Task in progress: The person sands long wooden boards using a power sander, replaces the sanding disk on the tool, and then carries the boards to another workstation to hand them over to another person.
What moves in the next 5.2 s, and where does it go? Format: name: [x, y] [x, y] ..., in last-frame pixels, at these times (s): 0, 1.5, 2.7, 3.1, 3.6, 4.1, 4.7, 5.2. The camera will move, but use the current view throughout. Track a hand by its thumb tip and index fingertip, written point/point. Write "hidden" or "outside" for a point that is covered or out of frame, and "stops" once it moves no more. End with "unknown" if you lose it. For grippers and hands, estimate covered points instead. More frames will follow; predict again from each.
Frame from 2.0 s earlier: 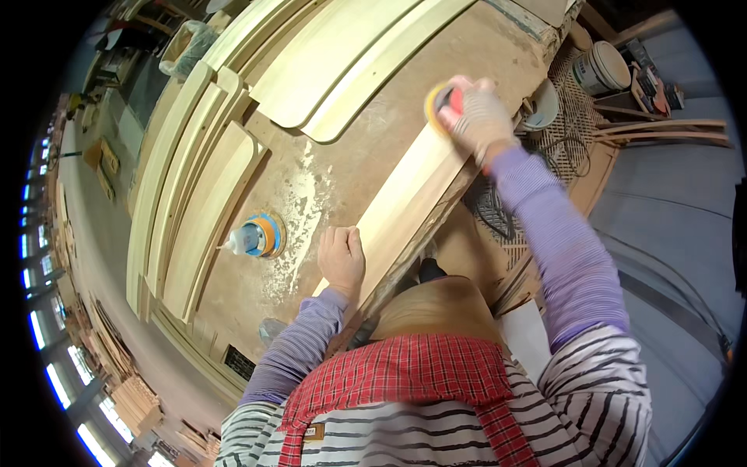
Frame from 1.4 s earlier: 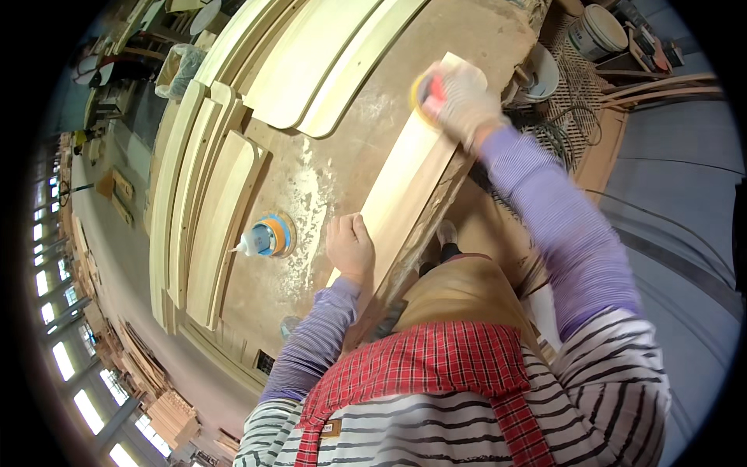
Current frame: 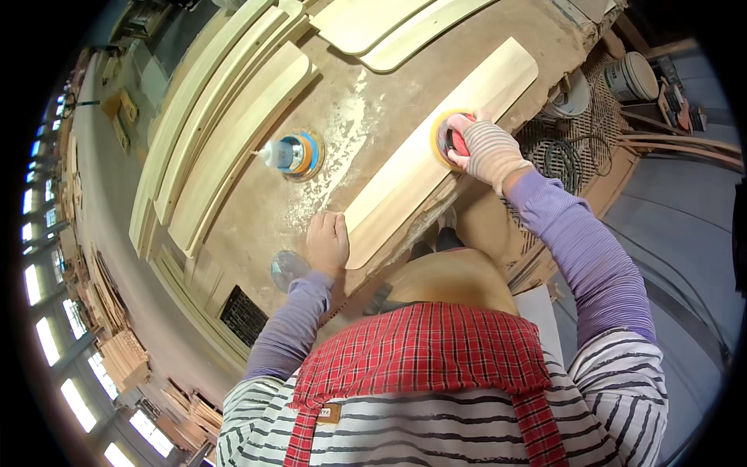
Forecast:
red and yellow orbital sander: [455, 138] [436, 166] [507, 60] [389, 165] [517, 73] [394, 207] [404, 177] [516, 44]
long pale wooden board: [426, 163] [426, 156] [423, 153] [422, 144] [412, 156] [407, 158] [418, 136] [427, 128]
left hand: [342, 217]/[342, 220] [342, 209]/[341, 213] [347, 211]/[346, 213] [342, 204]/[339, 207] [343, 204]/[341, 207] [296, 223]/[307, 219] [376, 235]/[356, 207] [488, 156]/[463, 122]
right hand: [455, 151]/[454, 128] [430, 180]/[433, 151] [506, 45]/[525, 38] [390, 170]/[392, 152] [505, 63]/[526, 50] [399, 216]/[397, 199] [409, 189]/[408, 165] [513, 48]/[512, 25]

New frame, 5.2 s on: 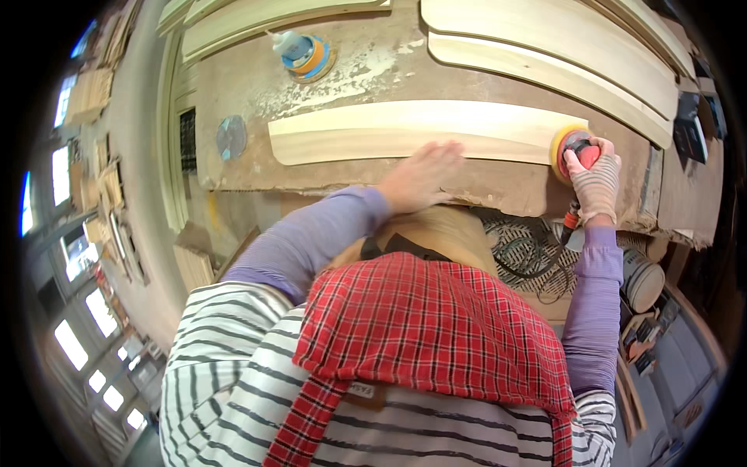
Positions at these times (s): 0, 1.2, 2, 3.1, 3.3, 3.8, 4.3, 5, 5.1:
red and yellow orbital sander: [577, 154] [575, 150] [517, 147] [543, 129] [590, 153] [419, 149] [511, 150] [556, 122] [542, 115]
long pale wooden board: [430, 128] [451, 119] [447, 148] [447, 146] [458, 142] [444, 133] [434, 134] [416, 135] [414, 136]
left hand: [450, 197]/[461, 154] [418, 150]/[431, 92] [399, 144]/[413, 120] [406, 138]/[421, 118] [411, 137]/[426, 118] [289, 148]/[282, 123] unknown
right hand: [569, 153]/[593, 140] [568, 142]/[593, 141] [513, 152]/[535, 146] [538, 131]/[560, 127] [595, 144]/[615, 149] [405, 170]/[413, 144] [510, 165]/[518, 142] [544, 113]/[570, 101] [536, 109]/[562, 95]

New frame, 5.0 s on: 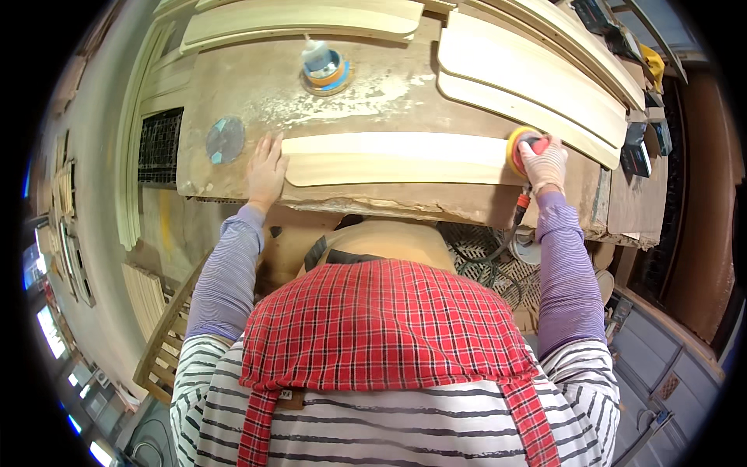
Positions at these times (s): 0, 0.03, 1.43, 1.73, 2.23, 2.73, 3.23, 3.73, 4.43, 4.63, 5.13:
red and yellow orbital sander: [529, 151] [519, 145] [561, 210] [547, 204] [547, 201] [564, 231] [572, 219] [555, 211] [545, 181] stops
long pale wooden board: [403, 158] [402, 158] [494, 142] [543, 126] stops
worn grey-white sanding disc: hidden hidden hidden hidden hidden [578, 197] hidden hidden [494, 124] [589, 188] [562, 254]
left hand: [287, 158]/[282, 134] [288, 158]/[283, 134] [471, 169]/[491, 120] [541, 152]/[563, 117] [525, 168]/[531, 151] [574, 196]/[573, 166] [566, 197]/[565, 215] [552, 206]/[558, 200] [506, 85]/[500, 101] [566, 143]/[555, 149] [528, 131]/[518, 134]
right hand: [520, 143]/[541, 134] [515, 140]/[535, 130] [570, 215]/[591, 207] [554, 214]/[572, 196] [559, 207]/[579, 192] [602, 202]/[588, 184] [584, 231]/[605, 212] [560, 233]/[597, 218] [571, 162]/[571, 152] [611, 204]/[611, 193] [594, 261]/[599, 270]

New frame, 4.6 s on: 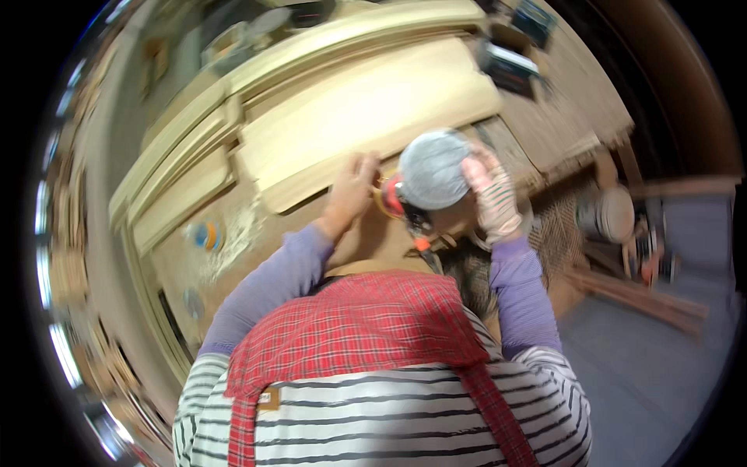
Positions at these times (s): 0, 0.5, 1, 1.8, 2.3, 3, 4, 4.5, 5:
red and yellow orbital sander: [396, 196] [396, 196] [396, 196] [396, 196] [396, 196] [393, 198] [249, 278] [232, 299] [241, 307]
worn grey-white sanding disc: [435, 169] [512, 229] hidden hidden hidden hidden hidden hidden hidden
clean blue-backed sanding disc: hidden hidden hidden [499, 55] [500, 50] [330, 221] [224, 282] [218, 290] [226, 304]
left hand: [373, 155]/[379, 166] [340, 176]/[342, 183] [312, 192]/[316, 194] [319, 199]/[322, 199] [321, 199]/[323, 199] [324, 235]/[323, 220] [200, 287]/[221, 268] [196, 294]/[219, 276] [225, 312]/[250, 289]
right hand: [469, 164]/[470, 148] [555, 208]/[569, 211] [502, 58]/[513, 59] [505, 57]/[511, 46] [511, 54]/[513, 51] [384, 198]/[385, 161] [238, 271]/[244, 242] [220, 298]/[230, 267] [236, 315]/[248, 278]

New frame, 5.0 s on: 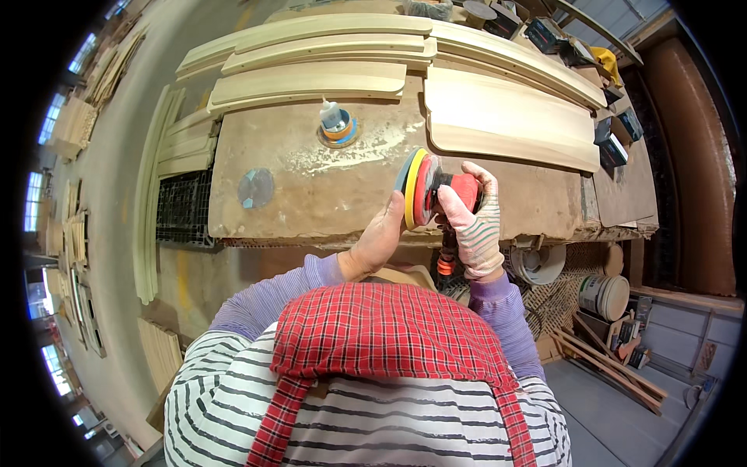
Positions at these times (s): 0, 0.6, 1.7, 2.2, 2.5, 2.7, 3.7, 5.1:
red and yellow orbital sander: [439, 190] [456, 210] [424, 208] [454, 209] [475, 208] [431, 221] [490, 199] [401, 217]
long pale wooden board: [307, 84] [307, 84] [311, 85] [299, 101] [373, 209] [382, 209] [398, 207] [393, 209]
clean blue-backed sanding disc: [404, 181] [436, 187] hidden hidden hidden hidden hidden hidden
left hand: [397, 188]/[426, 186] [423, 238]/[430, 189] [298, 109]/[313, 73] [276, 133]/[295, 90] [370, 219]/[380, 190] [359, 203]/[370, 187] [361, 197]/[371, 185] [363, 197]/[372, 190]
right hand: [443, 192]/[465, 169] [472, 180]/[455, 173] [410, 205]/[434, 187] [443, 201]/[477, 199] [475, 203]/[499, 197] [425, 219]/[438, 215] [496, 194]/[511, 194] [401, 218]/[411, 213]

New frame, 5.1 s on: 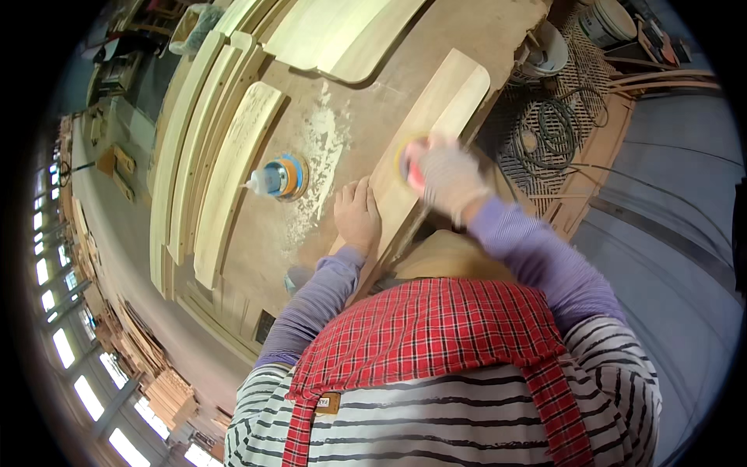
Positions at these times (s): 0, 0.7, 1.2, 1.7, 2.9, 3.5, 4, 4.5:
red and yellow orbital sander: [416, 166] [401, 205] [391, 133] [441, 54] [440, 106] [389, 219] [404, 210] [425, 159]
long pale wooden board: [403, 169] [408, 157] [384, 185] [394, 175] [390, 187] [379, 204] [378, 203] [383, 197]
left hand: [371, 191]/[369, 178] [369, 202]/[360, 183] [364, 292]/[325, 264] [362, 294]/[325, 265] [333, 253]/[331, 255] stops
right hand: [418, 173]/[419, 157] [406, 219]/[400, 204] [386, 133]/[385, 111] [433, 45]/[445, 24] [427, 96]/[442, 70] [396, 226]/[385, 206] [408, 220]/[399, 196] [417, 158]/[422, 130]

